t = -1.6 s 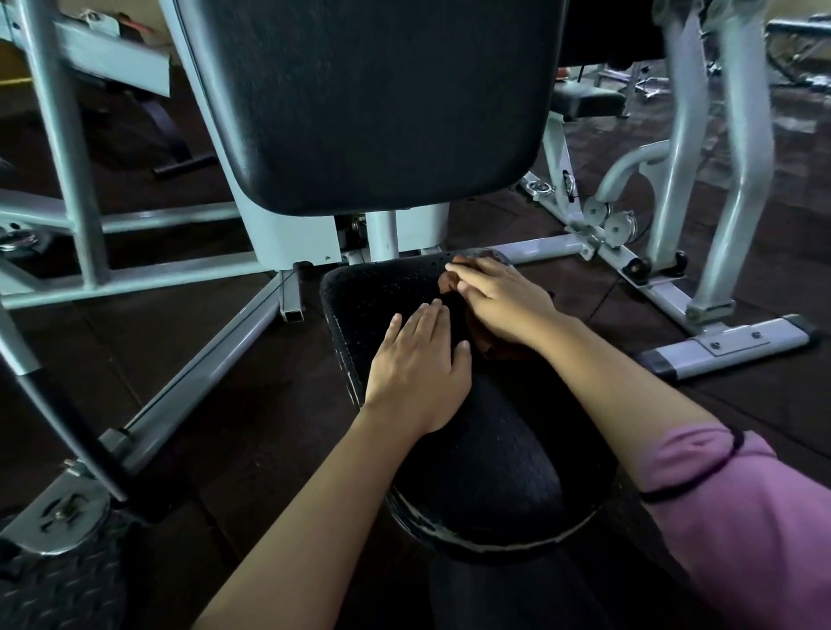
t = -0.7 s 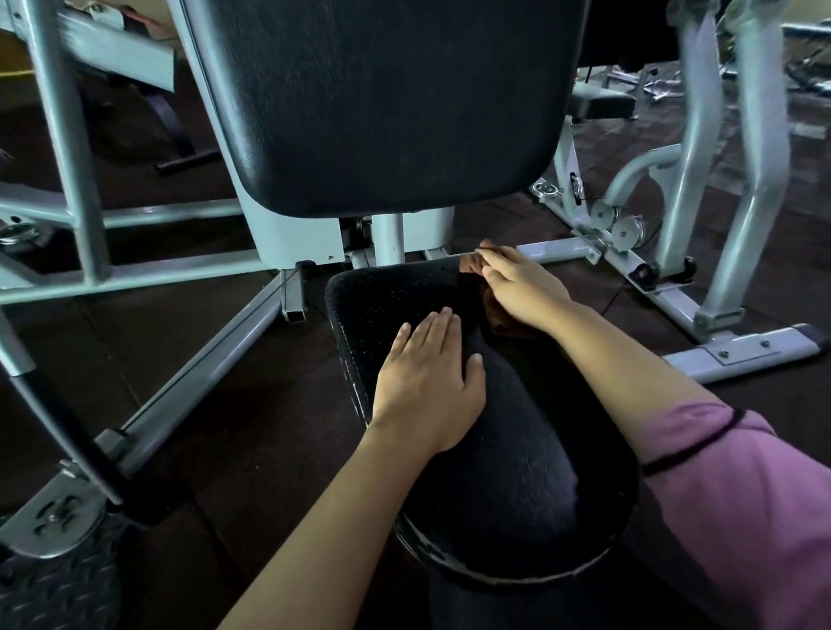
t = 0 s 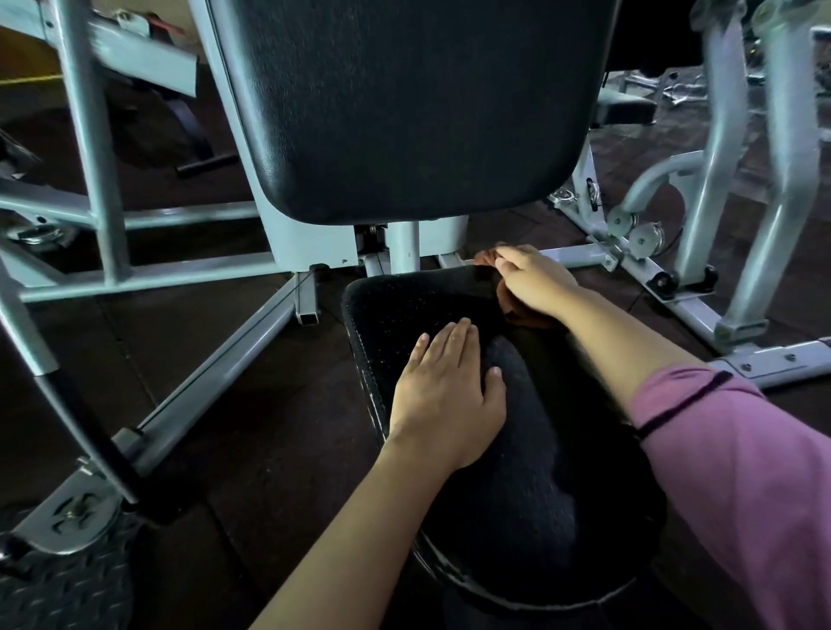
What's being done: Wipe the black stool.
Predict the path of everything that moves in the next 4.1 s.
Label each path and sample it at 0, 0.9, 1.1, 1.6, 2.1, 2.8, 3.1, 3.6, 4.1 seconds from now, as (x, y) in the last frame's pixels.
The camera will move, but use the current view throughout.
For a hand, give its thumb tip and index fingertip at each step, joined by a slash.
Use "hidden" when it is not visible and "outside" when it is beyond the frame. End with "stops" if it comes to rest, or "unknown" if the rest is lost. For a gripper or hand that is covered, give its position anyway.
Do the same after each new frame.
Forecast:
brown cleaning cloth: (510, 290) (491, 360) (478, 346) (439, 430) (439, 405) (435, 401) (480, 412) (445, 359) (380, 327)
left hand: (495, 359)/(471, 310) (395, 334)/(397, 304) (379, 338)/(391, 313) (375, 342)/(391, 318) (374, 341)/(390, 318) (376, 339)/(388, 315) (377, 338)/(386, 311) (389, 364)/(353, 327) (394, 369)/(340, 334)
right hand: (502, 257)/(494, 246) (468, 338)/(440, 308) (450, 346)/(424, 321) (434, 465)/(386, 431) (405, 414)/(377, 382) (402, 412)/(376, 375) (462, 402)/(423, 378) (400, 337)/(373, 309) (342, 311)/(320, 306)

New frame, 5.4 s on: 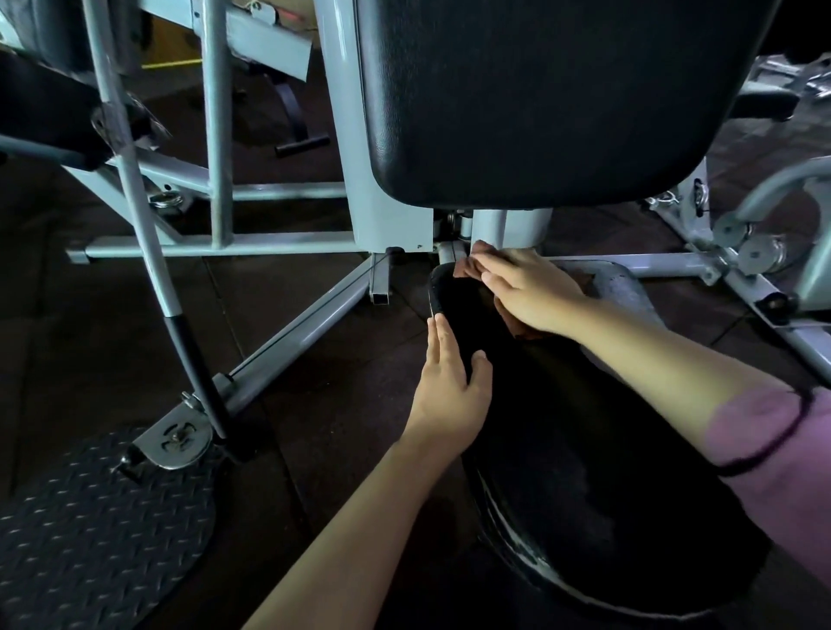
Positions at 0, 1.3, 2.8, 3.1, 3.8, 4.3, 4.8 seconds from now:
brown cleaning cloth: (501, 296) (545, 302) (599, 288) (611, 308) (654, 333) (714, 358) outside
left hand: (482, 350)/(441, 309) (486, 350)/(451, 307) (556, 317)/(541, 279) (556, 316)/(540, 278) (562, 321)/(543, 286) (655, 308)/(633, 277) outside/(761, 158)
right hand: (489, 271)/(474, 251) (529, 262)/(519, 238) (596, 253)/(589, 248) (609, 276)/(604, 256) (651, 304)/(641, 304) (726, 286)/(704, 281) outside

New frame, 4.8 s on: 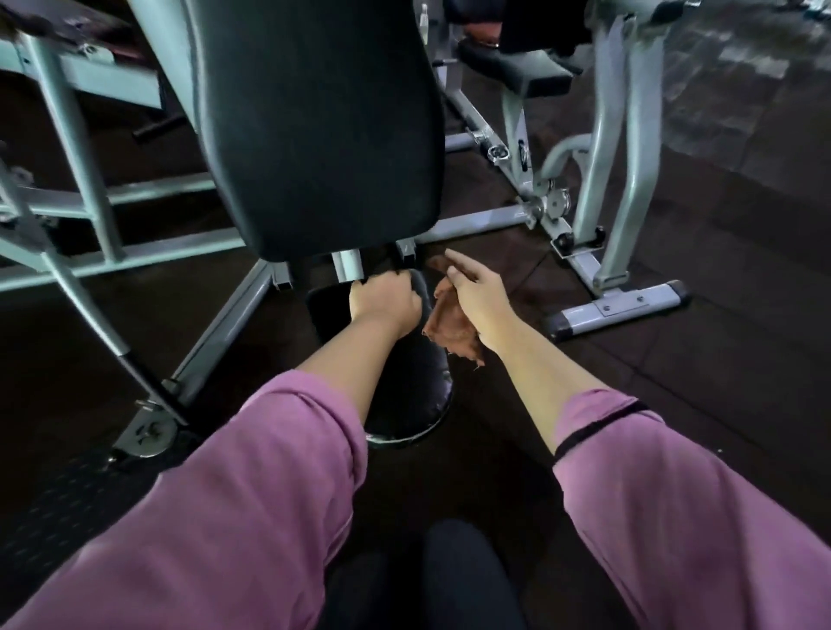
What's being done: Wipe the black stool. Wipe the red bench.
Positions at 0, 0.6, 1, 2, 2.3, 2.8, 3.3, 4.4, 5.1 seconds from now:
brown cleaning cloth: (452, 318) (316, 337) outside hidden hidden hidden hidden hidden hidden
left hand: (408, 288)/(400, 282) (202, 311)/(181, 294) outside unknown
right hand: (447, 273)/(440, 257) (280, 259)/(259, 243) outside unknown

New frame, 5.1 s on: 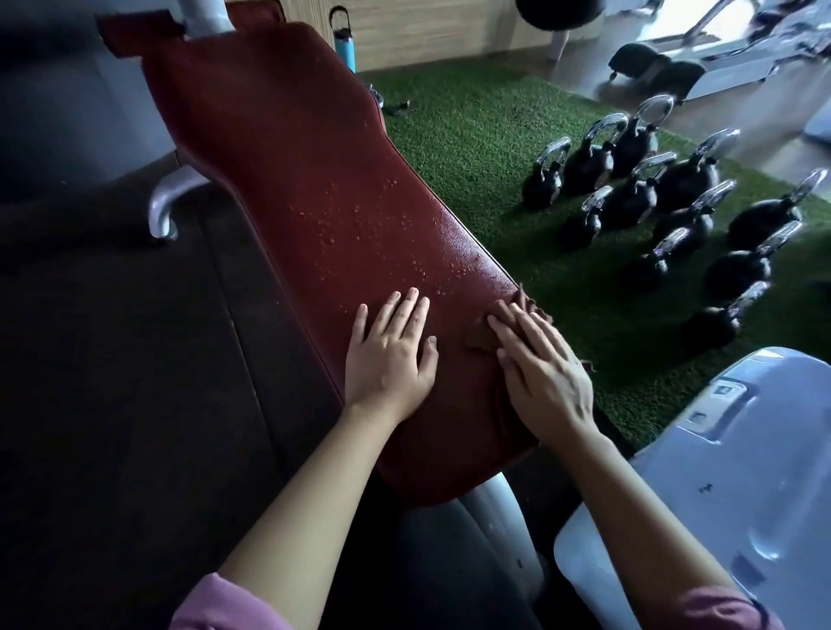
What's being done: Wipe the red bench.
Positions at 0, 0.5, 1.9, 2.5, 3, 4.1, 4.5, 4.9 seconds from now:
brown cleaning cloth: (517, 344) (494, 341) (486, 336) (438, 372) (459, 415) (406, 444) (423, 380) (447, 432)
left hand: (430, 339)/(421, 301) (429, 339)/(421, 300) (417, 335)/(410, 301) (359, 329)/(372, 299) stops
right hand: (508, 347)/(496, 315) (481, 352)/(470, 315) (469, 331)/(462, 298) (419, 373)/(409, 335) (460, 424)/(435, 391) (402, 475)/(370, 448) (400, 375)/(385, 341) (441, 451)/(411, 425)

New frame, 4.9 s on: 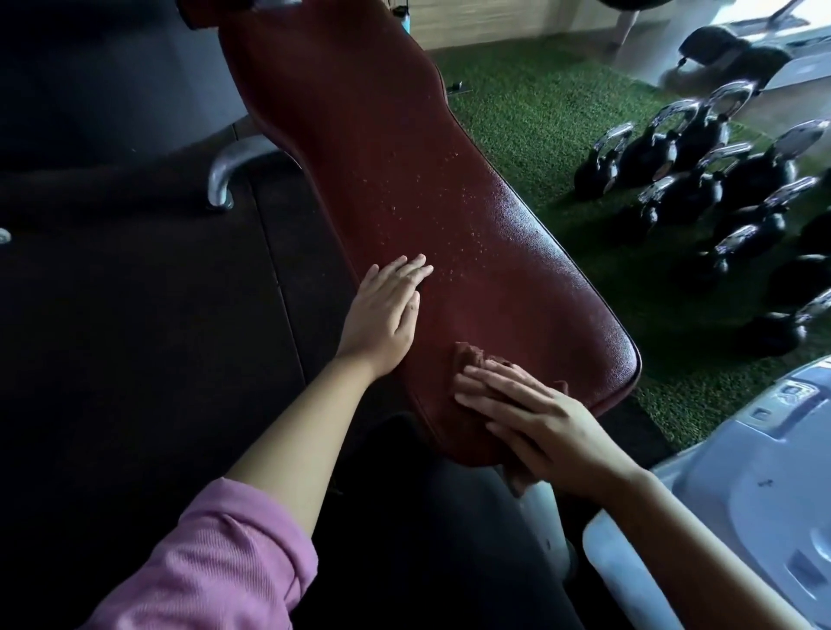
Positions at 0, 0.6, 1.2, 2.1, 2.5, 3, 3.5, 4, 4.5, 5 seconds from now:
brown cleaning cloth: (499, 397) (516, 275) (506, 253) (526, 207) (507, 238) (492, 243) (507, 190) (467, 201) (480, 231) (510, 197)
left hand: (411, 290)/(428, 264) (444, 266)/(438, 230) (456, 232)/(449, 204) (451, 232)/(448, 202) (450, 233)/(447, 202) (455, 231)/(447, 203) (449, 230)/(439, 200) stops
right hand: (492, 416)/(464, 387) (509, 253)/(499, 219) (496, 250)/(487, 205) (523, 220)/(526, 188) (499, 237)/(485, 206) (484, 251)/(474, 224) (497, 199)/(496, 177) (459, 205)/(454, 186) (469, 242)/(467, 220) (504, 203)/(506, 182)

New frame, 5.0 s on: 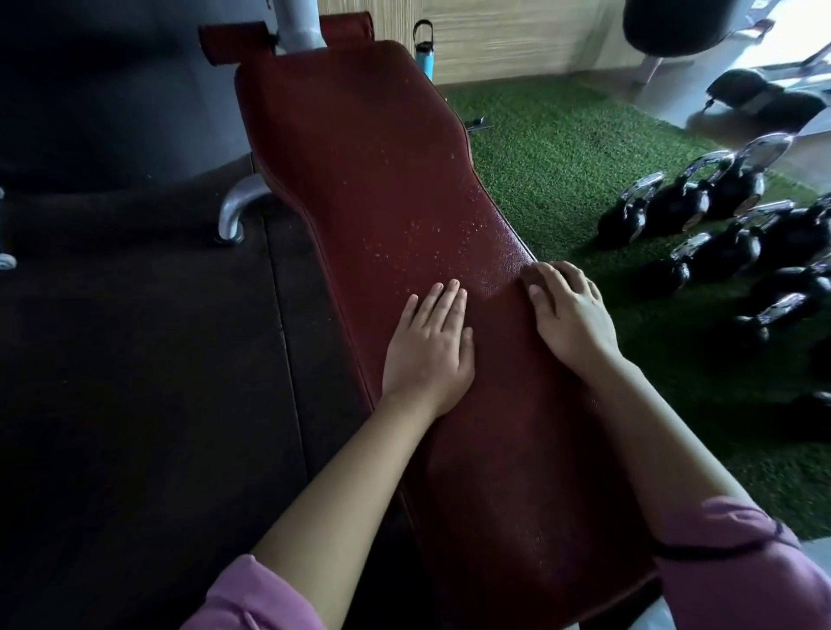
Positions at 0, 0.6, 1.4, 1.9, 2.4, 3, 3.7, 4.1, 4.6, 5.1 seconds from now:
brown cleaning cloth: (540, 281) (448, 326) (432, 386) (385, 415) (367, 358) (427, 323) (421, 246) (469, 216) (435, 203) (442, 237)
left hand: (469, 327)/(460, 284) (380, 303)/(379, 267) (365, 308)/(378, 277) (368, 306)/(378, 279) (357, 300)/(373, 280) (378, 286)/(381, 266) (382, 268)/(375, 237) stops
right hand: (533, 288)/(536, 262) (443, 333)/(443, 301) (426, 409)/(407, 381) (375, 459)/(359, 445) (358, 392)/(349, 373) (420, 340)/(409, 317) (410, 254)/(401, 235) (464, 219)/(464, 201) (429, 207)/(422, 189) (430, 243)/(428, 224)

